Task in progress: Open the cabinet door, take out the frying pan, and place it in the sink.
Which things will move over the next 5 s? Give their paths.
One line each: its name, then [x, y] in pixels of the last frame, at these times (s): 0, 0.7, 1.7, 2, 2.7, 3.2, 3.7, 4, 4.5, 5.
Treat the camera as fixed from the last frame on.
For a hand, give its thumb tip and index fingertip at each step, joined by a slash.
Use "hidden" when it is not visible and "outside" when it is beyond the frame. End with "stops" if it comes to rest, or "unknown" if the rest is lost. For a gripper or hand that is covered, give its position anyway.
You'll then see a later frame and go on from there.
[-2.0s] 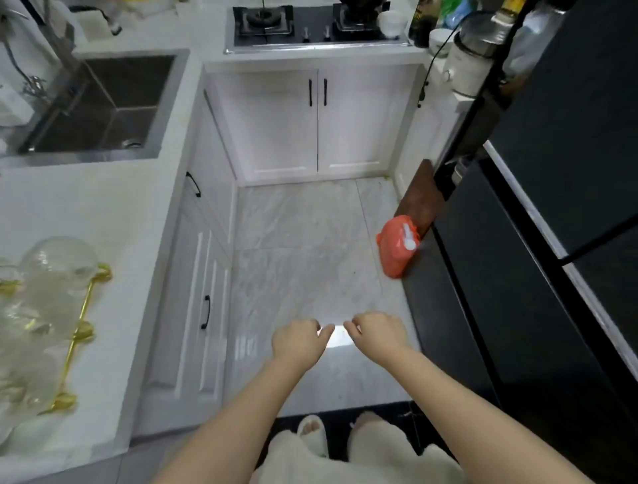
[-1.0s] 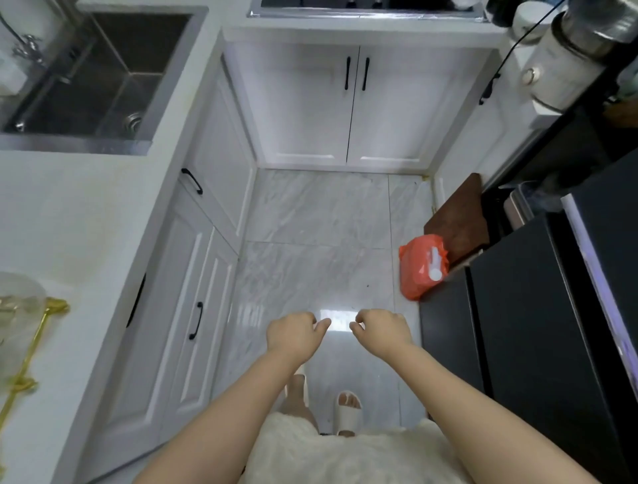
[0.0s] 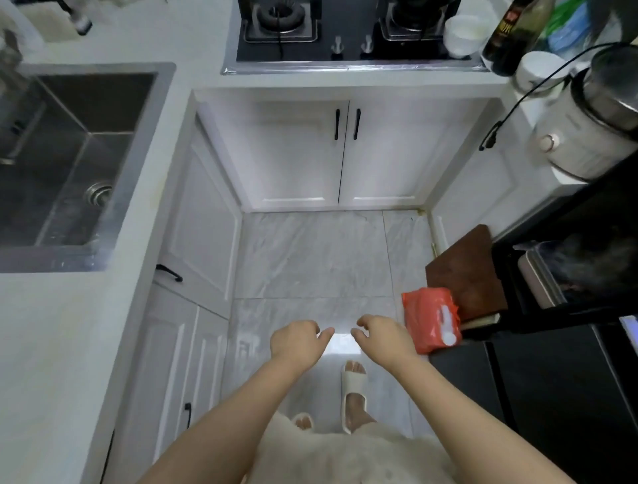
white cabinet door with black handle: [283, 157] [283, 157] [283, 157] [283, 157] [283, 157] [283, 157] [285, 156] [281, 160] [277, 161] [263, 169]
left hand: [329, 325]/[315, 332] [320, 235]/[309, 247] [332, 160]/[321, 175] [344, 144]/[335, 160] [330, 120]/[326, 129] [337, 131]/[335, 125] [334, 130]/[337, 131] [333, 142]/[334, 144] [321, 142]/[299, 134] [300, 165]/[281, 147]
right hand: [355, 326]/[359, 320] [353, 242]/[357, 244] [360, 166]/[364, 171] [368, 150]/[371, 156] [348, 131]/[352, 138] [340, 128]/[344, 126] [336, 133]/[336, 128] [341, 133]/[347, 125] [339, 140]/[332, 142] [310, 172]/[303, 171]

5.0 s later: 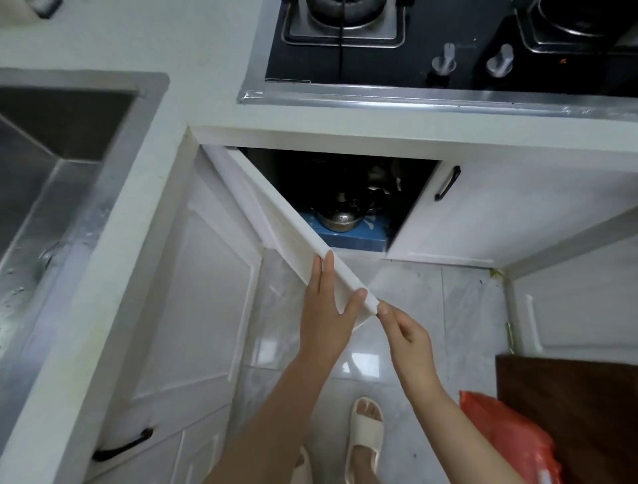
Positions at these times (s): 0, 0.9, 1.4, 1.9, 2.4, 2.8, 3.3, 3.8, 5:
white cabinet door with black handle: [294, 234] [234, 238] [227, 237] [219, 259] stops
white cabinet door with black handle: [503, 218] [503, 218] [503, 218] [503, 218] [503, 218] [511, 211] [514, 213] [533, 237] [604, 293]
left hand: [362, 288]/[329, 247] [173, 374]/[172, 349] [162, 388]/[139, 360] [296, 322]/[289, 302] [405, 244]/[397, 232] [438, 186]/[427, 172] [440, 193]/[445, 176] [463, 246]/[470, 242] outside
right hand: [379, 306]/[365, 298] [201, 345]/[196, 317] [166, 348]/[162, 318] [329, 303]/[330, 288] [449, 244]/[449, 234] [455, 193]/[460, 185] [454, 200]/[449, 192] [499, 247]/[512, 230] outside

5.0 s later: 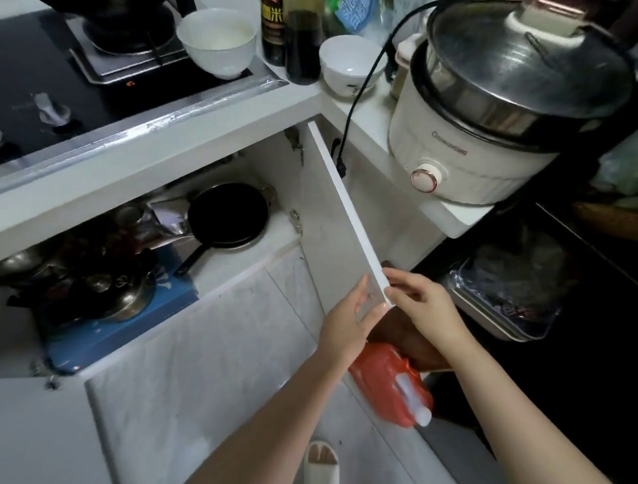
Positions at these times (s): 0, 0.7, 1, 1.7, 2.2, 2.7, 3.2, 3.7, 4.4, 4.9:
white cabinet door with black handle: [339, 225] [351, 220] [351, 220] [357, 222] stops
black frying pan: [227, 215] [227, 215] [227, 215] [227, 215] [227, 215] [227, 222] [228, 220] [214, 231] [134, 289] outside
left hand: [385, 302]/[367, 270] [420, 276]/[407, 247] [405, 284]/[386, 260] [211, 295]/[200, 286] [191, 267]/[182, 258] [201, 256]/[190, 249] [202, 262]/[192, 267] [187, 284]/[178, 288] [91, 413]/[74, 427] outside
right hand: [387, 292]/[378, 272] [441, 269]/[442, 259] [431, 285]/[435, 266] [237, 286]/[244, 273] [213, 271]/[220, 260] [227, 252]/[231, 241] [236, 249]/[244, 237] [232, 256]/[238, 251] [175, 318]/[185, 312] outside

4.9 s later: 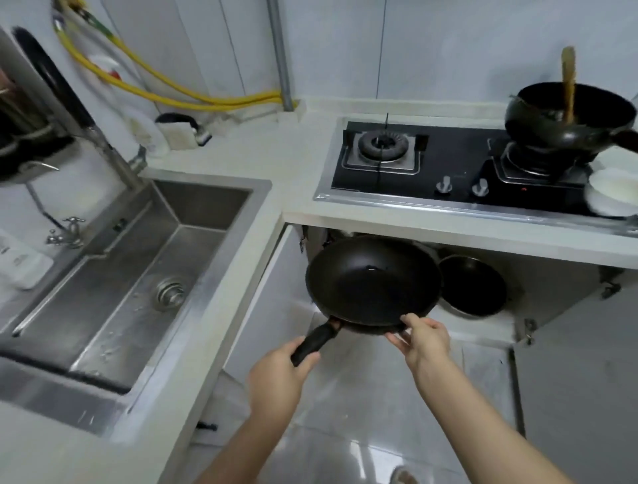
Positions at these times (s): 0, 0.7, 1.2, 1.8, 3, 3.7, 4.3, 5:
black frying pan: [373, 282] [191, 249] [125, 287] [122, 315] [147, 327] [151, 322] [155, 305] [159, 283]
left hand: [317, 350]/[309, 340] [126, 347]/[115, 337] [71, 361]/[77, 362] [42, 366]/[45, 373] [112, 384]/[111, 386] [117, 382]/[117, 380] [142, 350]/[141, 355] [267, 281]/[266, 283]
right hand: [400, 322]/[414, 320] [227, 273]/[250, 251] [161, 283]/[171, 265] [152, 310]/[150, 307] [148, 343]/[142, 359] [153, 336]/[142, 349] [153, 321]/[155, 326] [294, 272]/[302, 266]

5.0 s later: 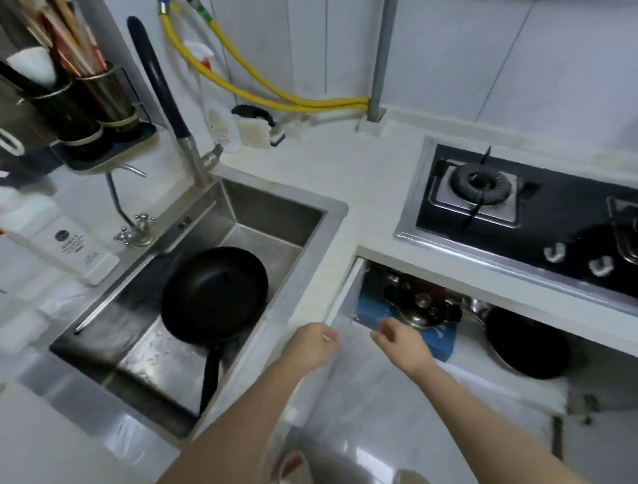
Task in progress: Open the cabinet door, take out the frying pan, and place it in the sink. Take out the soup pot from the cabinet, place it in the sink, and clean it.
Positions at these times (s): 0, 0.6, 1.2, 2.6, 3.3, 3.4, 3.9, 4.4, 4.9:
steel soup pot with glass lid: [422, 304] [422, 304] [422, 304] [420, 342] [468, 364] [469, 355] [351, 256] [255, 209] [233, 201]
left hand: [340, 339]/[337, 338] [429, 350]/[427, 350] [408, 320]/[393, 312] [399, 343]/[395, 336] [411, 362]/[401, 349] [410, 354]/[399, 340] [302, 264]/[295, 253] [228, 235]/[223, 225] [210, 241]/[205, 236]
right hand: [370, 332]/[375, 322] [460, 350]/[463, 347] [432, 334]/[442, 332] [427, 359]/[434, 352] [477, 378]/[481, 360] [480, 366]/[482, 347] [377, 268]/[382, 259] [298, 211]/[302, 218] [283, 199]/[285, 216]

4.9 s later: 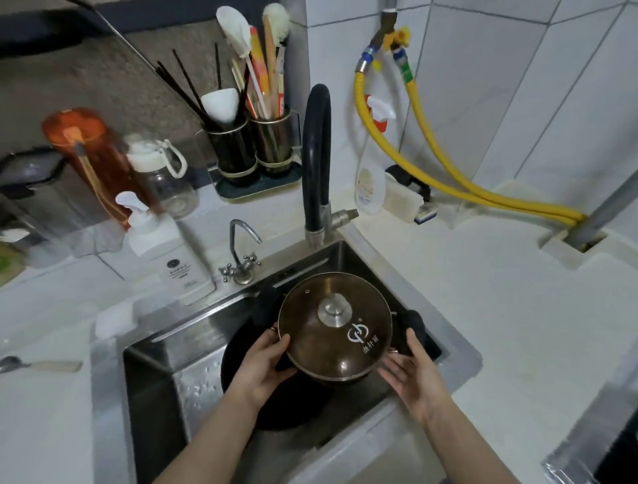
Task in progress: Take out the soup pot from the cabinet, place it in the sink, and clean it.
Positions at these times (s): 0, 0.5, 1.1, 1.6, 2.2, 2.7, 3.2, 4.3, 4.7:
black frying pan: [274, 374] [274, 374] [274, 374] [278, 365] [280, 356] [255, 377] [255, 379] [255, 383] [249, 387]
steel soup pot with glass lid: [335, 326] [332, 323] [332, 326] [331, 323] [328, 326] [298, 335] [308, 331] [334, 324] [333, 325]
left hand: [292, 339]/[292, 325] [295, 344]/[292, 333] [278, 364]/[266, 354] [253, 437]/[242, 398] [252, 411]/[241, 369] [221, 425]/[213, 382] [215, 428]/[207, 385] [210, 442]/[205, 430] [266, 365]/[262, 355]
right hand: [399, 332]/[391, 343] [388, 329]/[388, 320] [380, 332]/[380, 326] [379, 333]/[381, 327] [373, 340]/[377, 329] [346, 346]/[345, 339] [354, 344]/[357, 335] [374, 347]/[386, 343] [373, 347]/[384, 345]

